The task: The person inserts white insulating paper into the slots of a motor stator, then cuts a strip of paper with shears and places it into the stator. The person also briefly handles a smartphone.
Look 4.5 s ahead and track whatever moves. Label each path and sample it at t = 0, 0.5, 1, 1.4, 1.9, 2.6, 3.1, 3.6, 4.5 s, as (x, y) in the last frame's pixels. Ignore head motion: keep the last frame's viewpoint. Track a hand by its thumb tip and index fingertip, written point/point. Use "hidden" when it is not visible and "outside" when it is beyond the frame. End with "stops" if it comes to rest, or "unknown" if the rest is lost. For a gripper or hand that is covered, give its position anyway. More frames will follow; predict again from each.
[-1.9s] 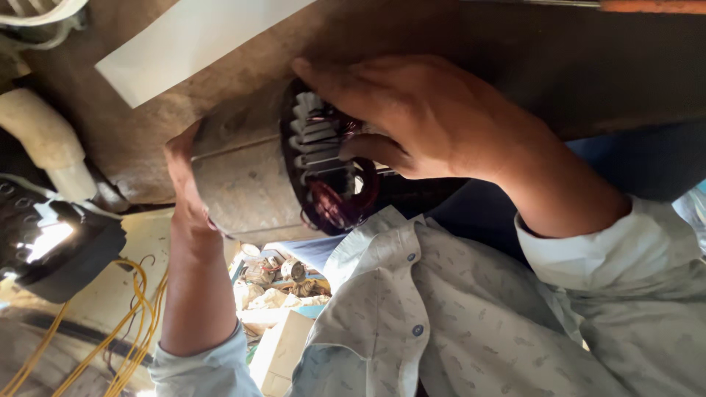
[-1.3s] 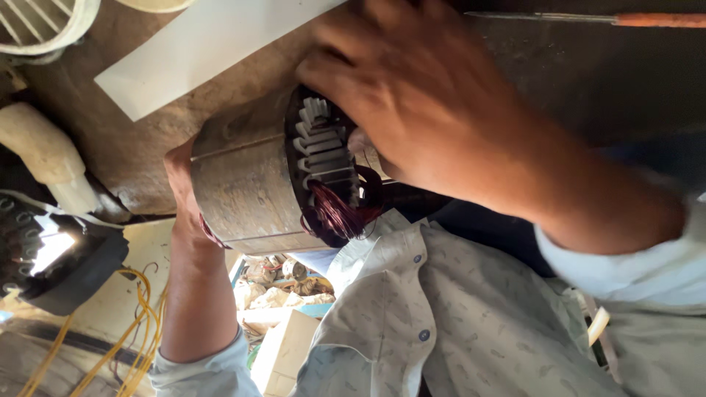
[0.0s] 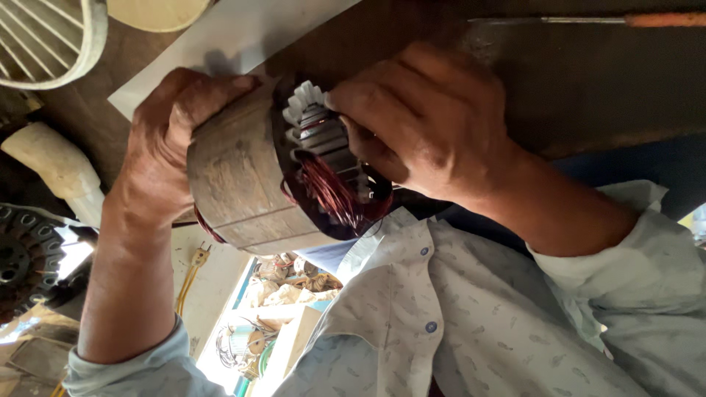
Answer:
motor stator with copper windings: (274, 165) (274, 164) (274, 164) (275, 165) (271, 162) (353, 16) (345, 61) outside outside
left hand: (271, 157)/(237, 85) (263, 158)/(241, 88) (255, 171)/(245, 92) (260, 169)/(243, 90) (308, 122)/(272, 87) unknown
right hand: (364, 112)/(342, 95) (352, 117)/(347, 107) (354, 118)/(345, 105) (363, 119)/(352, 99) (360, 135)/(347, 112) outside unknown

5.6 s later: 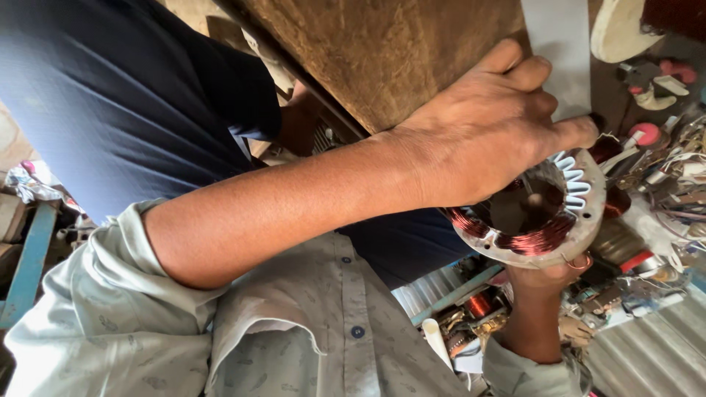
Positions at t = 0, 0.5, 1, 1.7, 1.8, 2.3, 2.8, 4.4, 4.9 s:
motor stator with copper windings: (529, 204) (546, 196) (485, 189) (456, 166) (455, 166) (444, 169) (451, 162) (452, 145) (437, 126)
left hand: (522, 149)/(589, 133) (513, 136)/(573, 110) (426, 142)/(438, 127) (395, 150)/(469, 70) (407, 114)/(480, 70) (394, 68)/(448, 75) (408, 72)/(466, 68) (441, 159)/(492, 86) (409, 126)/(461, 47)
right hand: (503, 213)/(550, 192) (539, 249)/(537, 236) (503, 217)/(508, 211) (474, 179)/(497, 179) (470, 178)/(496, 176) (472, 179)/(507, 173) (475, 180)/(497, 177) (441, 159)/(460, 155) (447, 150)/(464, 142)

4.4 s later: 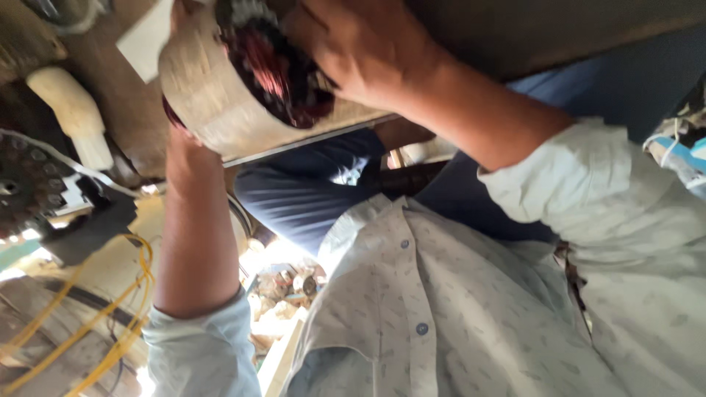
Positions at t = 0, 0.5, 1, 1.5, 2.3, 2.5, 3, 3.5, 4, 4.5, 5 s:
motor stator with copper windings: (240, 77) (237, 79) (233, 79) (233, 84) (249, 100) (250, 95) (250, 96) (248, 104) (243, 86) (234, 76) (247, 107)
left hand: (262, 85)/(218, 7) (245, 95)/(209, 24) (228, 117)/(187, 73) (235, 135)/(190, 82) (223, 91)/(217, 72) (225, 93)/(215, 71) (229, 88)/(225, 83) (228, 90)/(226, 87) (241, 84)/(223, 63) (226, 119)/(198, 19) (226, 136)/(207, 59)
right hand: (318, 54)/(308, 34) (304, 47)/(301, 22) (302, 55)/(300, 27) (293, 49)/(283, 36) (337, 80)/(340, 72) (340, 79)/(326, 61) (327, 64)/(332, 55) (323, 81)/(334, 68) (320, 72)/(331, 67) (313, 69)/outside (303, 90)/(261, 32)

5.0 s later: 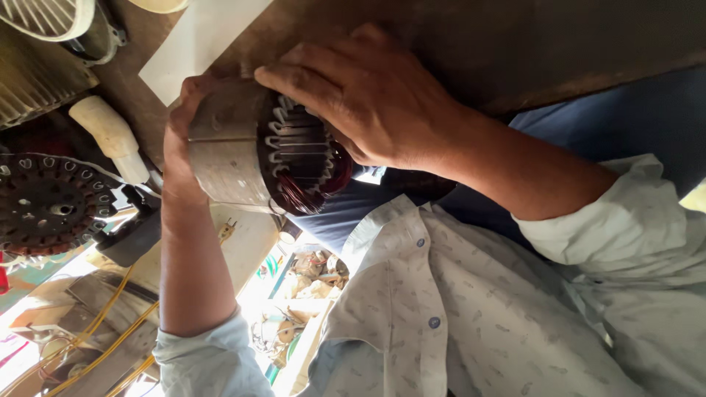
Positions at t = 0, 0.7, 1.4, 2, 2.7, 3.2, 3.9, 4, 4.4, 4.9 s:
motor stator with copper windings: (259, 146) (269, 151) (273, 144) (264, 141) (221, 126) (231, 166) (229, 158) (224, 154) (208, 170) (184, 247)
long white insulating paper strip: (204, 42) (204, 42) (204, 42) (204, 42) (204, 42) (204, 42) (239, 111) (227, 119) (102, 165) (75, 150)
left hand: (243, 169)/(220, 91) (258, 113)/(245, 93) (262, 112)/(247, 86) (251, 104)/(244, 73) (200, 133)/(178, 113) (183, 120)/(146, 71) (215, 164)/(219, 152) (190, 161)/(189, 156) (138, 183)/(115, 169) (244, 199)/(162, 162)
right hand: (318, 117)/(268, 69) (325, 92)/(305, 61) (346, 108)/(323, 63) (324, 96)/(301, 58) (305, 85)/(271, 31) (270, 191)/(237, 182) (283, 179)/(229, 166) (284, 173)/(229, 157) (272, 175)/(214, 153) (484, 78)/(507, 30)

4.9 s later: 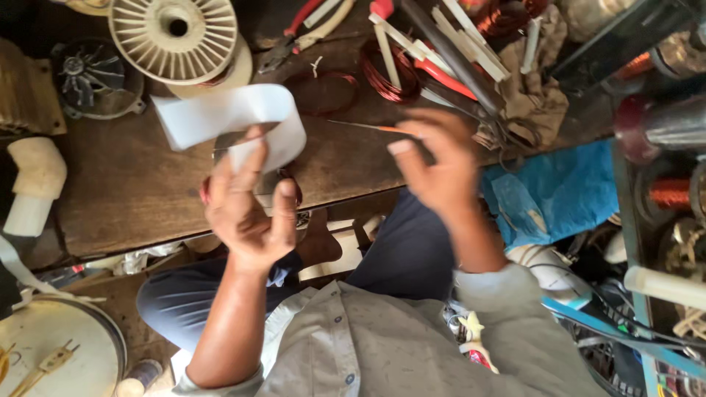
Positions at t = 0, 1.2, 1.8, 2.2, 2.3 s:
long white insulating paper strip: (243, 110) (256, 122) (239, 129) (287, 103) (297, 101)
small folded white slot liner: hidden (282, 148) (242, 142) stops
left hand: (288, 179)/(261, 140) (249, 150)/(227, 126) (222, 159)/(227, 156) (212, 159)/(225, 159) (213, 155)/(227, 155)
right hand: (397, 147)/(404, 131) (327, 146)/(322, 140) (308, 161)/(306, 159) (258, 171)/(282, 117) (254, 161)/(281, 112)

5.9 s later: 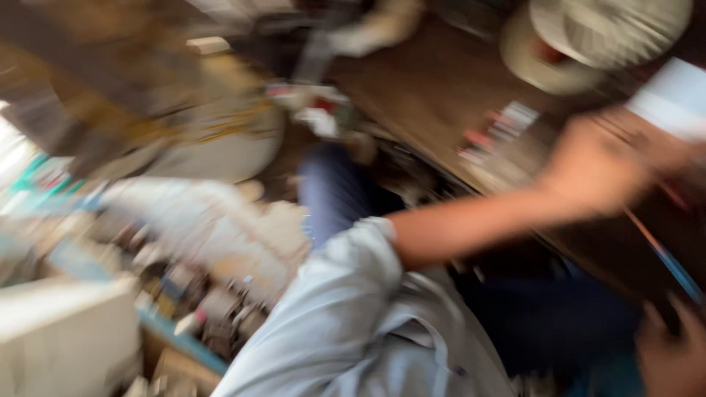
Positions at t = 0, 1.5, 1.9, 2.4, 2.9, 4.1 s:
long white insulating paper strip: (673, 97) (684, 100) (692, 127) (658, 203) hidden (609, 179)
small folded white slot liner: hidden (619, 90) (645, 105) hidden hidden hidden
black smartphone: hidden outside outside outside (666, 384) (621, 337)
left hand: (675, 146)/(678, 156) (620, 92)/(624, 95) (649, 101)/(653, 102) (676, 107)/(649, 129) unknown

